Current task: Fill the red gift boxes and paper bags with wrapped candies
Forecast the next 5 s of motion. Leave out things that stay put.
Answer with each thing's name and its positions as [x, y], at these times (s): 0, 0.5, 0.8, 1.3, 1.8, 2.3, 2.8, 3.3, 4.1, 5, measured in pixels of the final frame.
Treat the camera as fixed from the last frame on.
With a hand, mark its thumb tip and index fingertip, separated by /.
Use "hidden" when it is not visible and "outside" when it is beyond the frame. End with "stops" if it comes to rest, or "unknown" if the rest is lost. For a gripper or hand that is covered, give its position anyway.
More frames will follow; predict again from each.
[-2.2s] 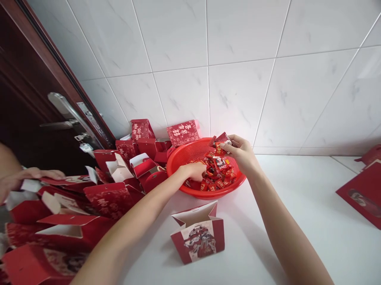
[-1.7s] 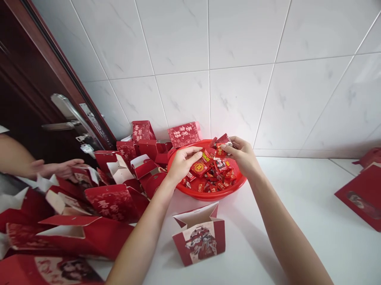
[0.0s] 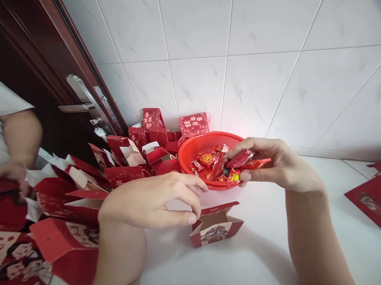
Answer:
red paper gift bag with wedding couple print: [215, 226] [215, 220] [227, 225] [228, 229] [228, 226] [228, 224] [233, 224] [231, 220] stops
handful of red wrapped candies: [238, 164] [240, 183] [245, 204] [234, 214] [230, 205] [229, 201] [242, 200] [244, 203] [242, 201] [232, 205]
left hand: [201, 219]/[203, 231] [207, 203]/[202, 214] [223, 224]/[223, 214] [214, 236]/[216, 213] [212, 225]/[209, 204] [213, 221]/[214, 202] [219, 201]/[228, 200] [215, 204]/[231, 199] [213, 203]/[233, 195] [211, 203]/[228, 201]
right hand: [238, 177]/[230, 159] [241, 196]/[230, 177] [251, 213]/[234, 204] [245, 211]/[219, 221] [245, 199]/[217, 211] [234, 204]/[219, 203] [248, 206]/[235, 202] [243, 208]/[227, 195] [237, 204]/[225, 196] [235, 207]/[226, 203]

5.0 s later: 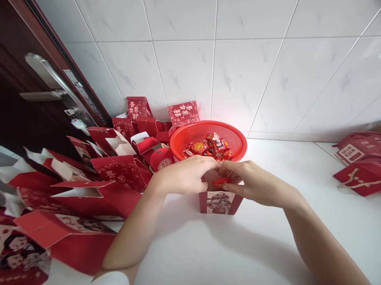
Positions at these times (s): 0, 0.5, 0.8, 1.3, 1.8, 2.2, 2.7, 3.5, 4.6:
red paper gift bag with wedding couple print: [220, 199] [229, 191] [226, 192] [221, 191] [217, 186] [226, 183] [227, 177] stops
handful of red wrapped candies: [223, 181] [222, 193] [222, 193] hidden hidden hidden hidden hidden hidden
left hand: [203, 182]/[219, 180] [207, 190]/[228, 189] [204, 186]/[229, 177] [207, 179]/[225, 167] [218, 180]/[225, 159] [218, 166]/[224, 139] [221, 154]/[223, 141] [218, 151]/[220, 145] [224, 152]/[221, 155]
right hand: [225, 183]/[217, 181] [250, 216]/[233, 207] [261, 203]/[252, 174] [241, 194]/[235, 177] [240, 181]/[232, 172] [242, 159]/[240, 164] [247, 153]/[249, 160] [243, 149]/[237, 146] [252, 140]/[260, 145]

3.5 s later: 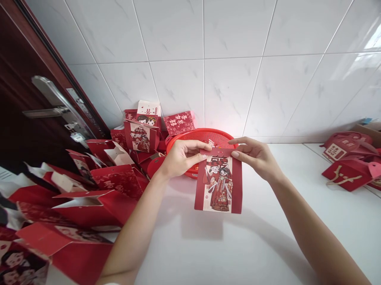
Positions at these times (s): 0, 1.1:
left hand: [210, 156]/[212, 151] [215, 157]/[213, 159]
right hand: [231, 153]/[227, 150] [238, 145]/[246, 149]

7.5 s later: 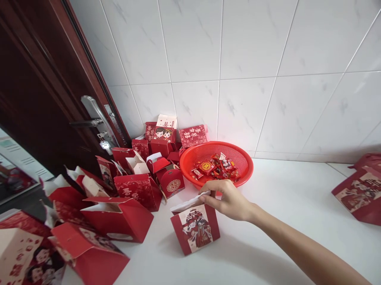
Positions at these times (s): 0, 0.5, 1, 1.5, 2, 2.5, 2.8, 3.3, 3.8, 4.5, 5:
red paper gift bag with wedding couple print: [196, 226] [205, 209] [214, 207] [214, 207] [220, 219] [218, 216] [217, 210] stops
bunch of red patterned candy packets: hidden hidden hidden hidden hidden hidden [221, 158] [218, 162] [220, 164] [214, 157] [211, 159]
right hand: [201, 198]/[201, 204] [213, 184]/[214, 191] [229, 170]/[229, 177] [231, 185]/[230, 190] [225, 172]/[225, 175] [220, 177]/[220, 178] [223, 159]/[222, 159] [226, 166]/[223, 155] [226, 162]/[224, 156] [222, 171]/[219, 169] [232, 164]/[228, 164]

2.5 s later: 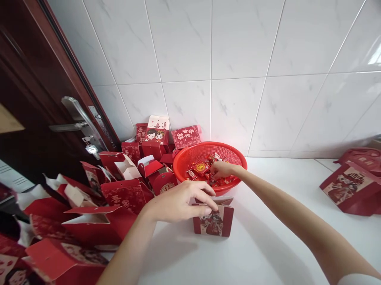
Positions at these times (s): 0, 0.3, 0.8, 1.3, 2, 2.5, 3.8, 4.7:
bunch of red patterned candy packets: hidden [215, 159] [212, 163] [214, 165] [207, 158] [205, 160] [207, 158] [200, 153]
left hand: [211, 210]/[220, 214] [207, 165]/[209, 160] [212, 157]/[208, 162] [209, 161]/[212, 161] [209, 156]/[205, 158] [204, 158]/[202, 153] [208, 156]/[206, 160] [201, 152]/[199, 155]
right hand: [214, 178]/[215, 179] [216, 160]/[216, 160] [220, 167]/[217, 156] [219, 163]/[218, 157] [217, 172]/[213, 170] [225, 164]/[222, 164] [226, 176]/[218, 177] [226, 182]/[232, 176]

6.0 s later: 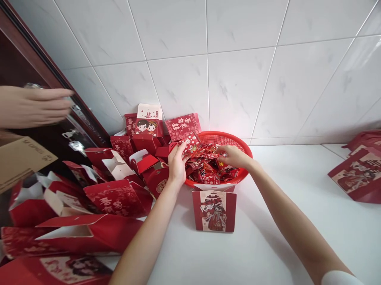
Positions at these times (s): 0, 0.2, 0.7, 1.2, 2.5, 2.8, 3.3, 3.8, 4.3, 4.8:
bunch of red patterned candy packets: [189, 146] [191, 146] [190, 146] [191, 147] [213, 155] [210, 147] [213, 152] [214, 148] stops
left hand: [187, 142]/[186, 145] [188, 143]/[187, 143] [189, 143]/[188, 145] [190, 143]/[189, 145] [205, 150]/[207, 156] [195, 145]/[195, 149] [213, 153]/[213, 154] [209, 153]/[206, 140] [214, 156]/[208, 144] [214, 157]/[207, 147]
right hand: [218, 158]/[214, 156] [206, 166]/[200, 155] [199, 164]/[197, 165] [216, 156]/[224, 160] [225, 159]/[220, 149] [225, 153]/[225, 145] [215, 148]/[211, 141] [217, 142]/[216, 141] [215, 147]/[214, 144] [213, 150]/[212, 144]

